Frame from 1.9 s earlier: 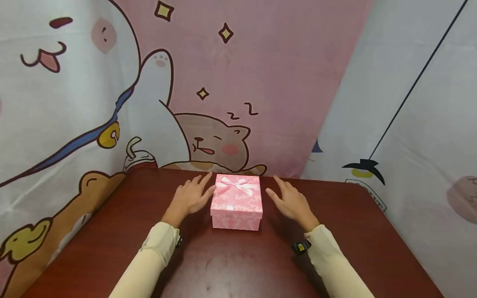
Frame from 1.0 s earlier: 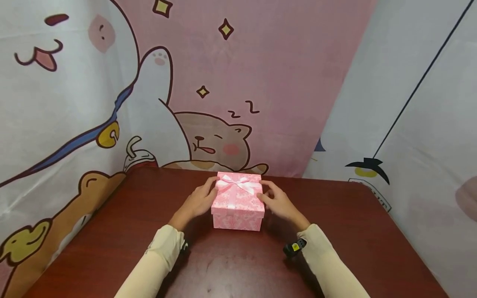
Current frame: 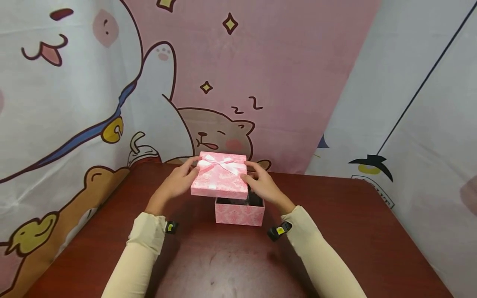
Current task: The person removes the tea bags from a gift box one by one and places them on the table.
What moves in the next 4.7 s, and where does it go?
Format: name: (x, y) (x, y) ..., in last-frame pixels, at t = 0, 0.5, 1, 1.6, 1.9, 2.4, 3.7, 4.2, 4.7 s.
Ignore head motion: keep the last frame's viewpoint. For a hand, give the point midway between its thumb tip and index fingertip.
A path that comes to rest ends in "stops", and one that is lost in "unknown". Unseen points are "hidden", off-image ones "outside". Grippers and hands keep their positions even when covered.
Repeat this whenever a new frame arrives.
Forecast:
pink gift box lid with bow: (221, 174) (198, 172) (184, 174) (179, 182) (178, 183) (178, 189) (178, 193) stops
left hand: (206, 163) (183, 161) (170, 164) (166, 173) (166, 175) (166, 181) (166, 187) (174, 176) (193, 175)
right hand: (247, 169) (225, 167) (211, 170) (204, 183) (202, 186) (200, 194) (200, 195) (207, 177) (225, 172)

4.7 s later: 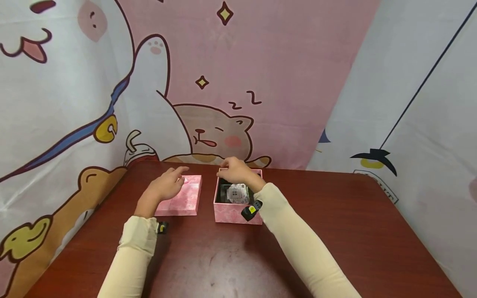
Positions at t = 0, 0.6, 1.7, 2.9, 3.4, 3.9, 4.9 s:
white and black tea bag: (236, 194) (236, 194) (233, 195) (228, 192) (236, 184) (253, 181) (284, 182)
left hand: (191, 174) (218, 174) (228, 179) stops
right hand: (223, 171) (242, 175) (242, 187) (237, 187) (245, 179) (263, 176) (295, 179)

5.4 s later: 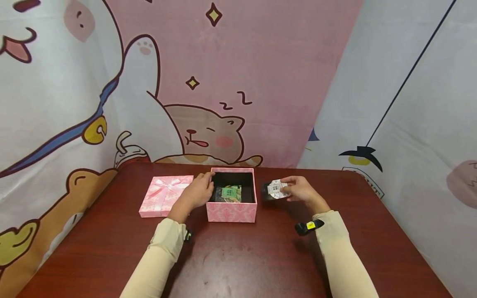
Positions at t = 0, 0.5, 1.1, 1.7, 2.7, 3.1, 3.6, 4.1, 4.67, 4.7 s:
right hand: (286, 186) (282, 190) (283, 191) (286, 189) (291, 189) (291, 184) (274, 173) (250, 168) (236, 178) (235, 179)

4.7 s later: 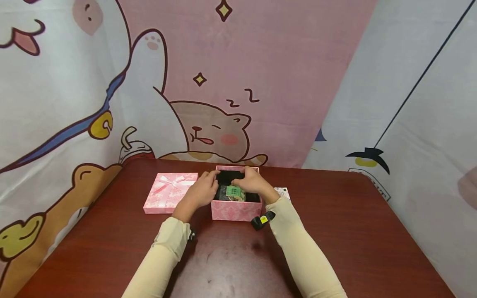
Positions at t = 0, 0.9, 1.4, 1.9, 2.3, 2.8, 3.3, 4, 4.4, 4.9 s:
green and black tea bag: (233, 193) (232, 193) (231, 192) (229, 189) (228, 186) (227, 186) (235, 178) (259, 176) (278, 178) (294, 184)
right hand: (240, 178) (237, 184) (238, 181) (240, 178) (235, 181) (236, 182) (248, 175) (275, 173) (292, 175) (309, 180)

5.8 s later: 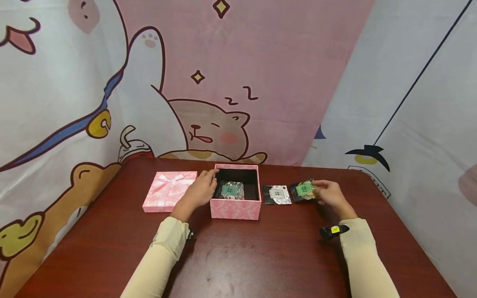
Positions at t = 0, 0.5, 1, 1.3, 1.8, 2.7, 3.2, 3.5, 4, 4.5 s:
right hand: (319, 187) (319, 189) (319, 188) (318, 186) (304, 178) (269, 166) (248, 169) (244, 171) (238, 174) (239, 175)

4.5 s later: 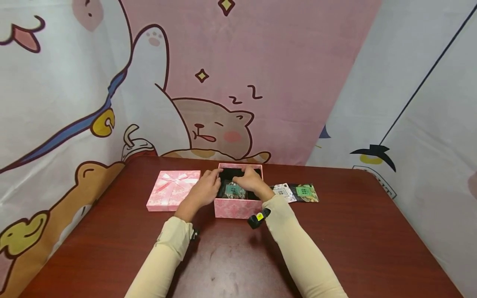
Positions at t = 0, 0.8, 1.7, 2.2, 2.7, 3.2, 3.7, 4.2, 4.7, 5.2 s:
teal and black tea bag: (234, 190) (233, 191) (230, 190) (231, 189) (243, 182) (257, 179) (277, 177) (301, 180) (317, 181) (329, 186)
right hand: (243, 174) (241, 175) (235, 186) (239, 184) (251, 178) (266, 175) (288, 172) (314, 175) (331, 175) (343, 180)

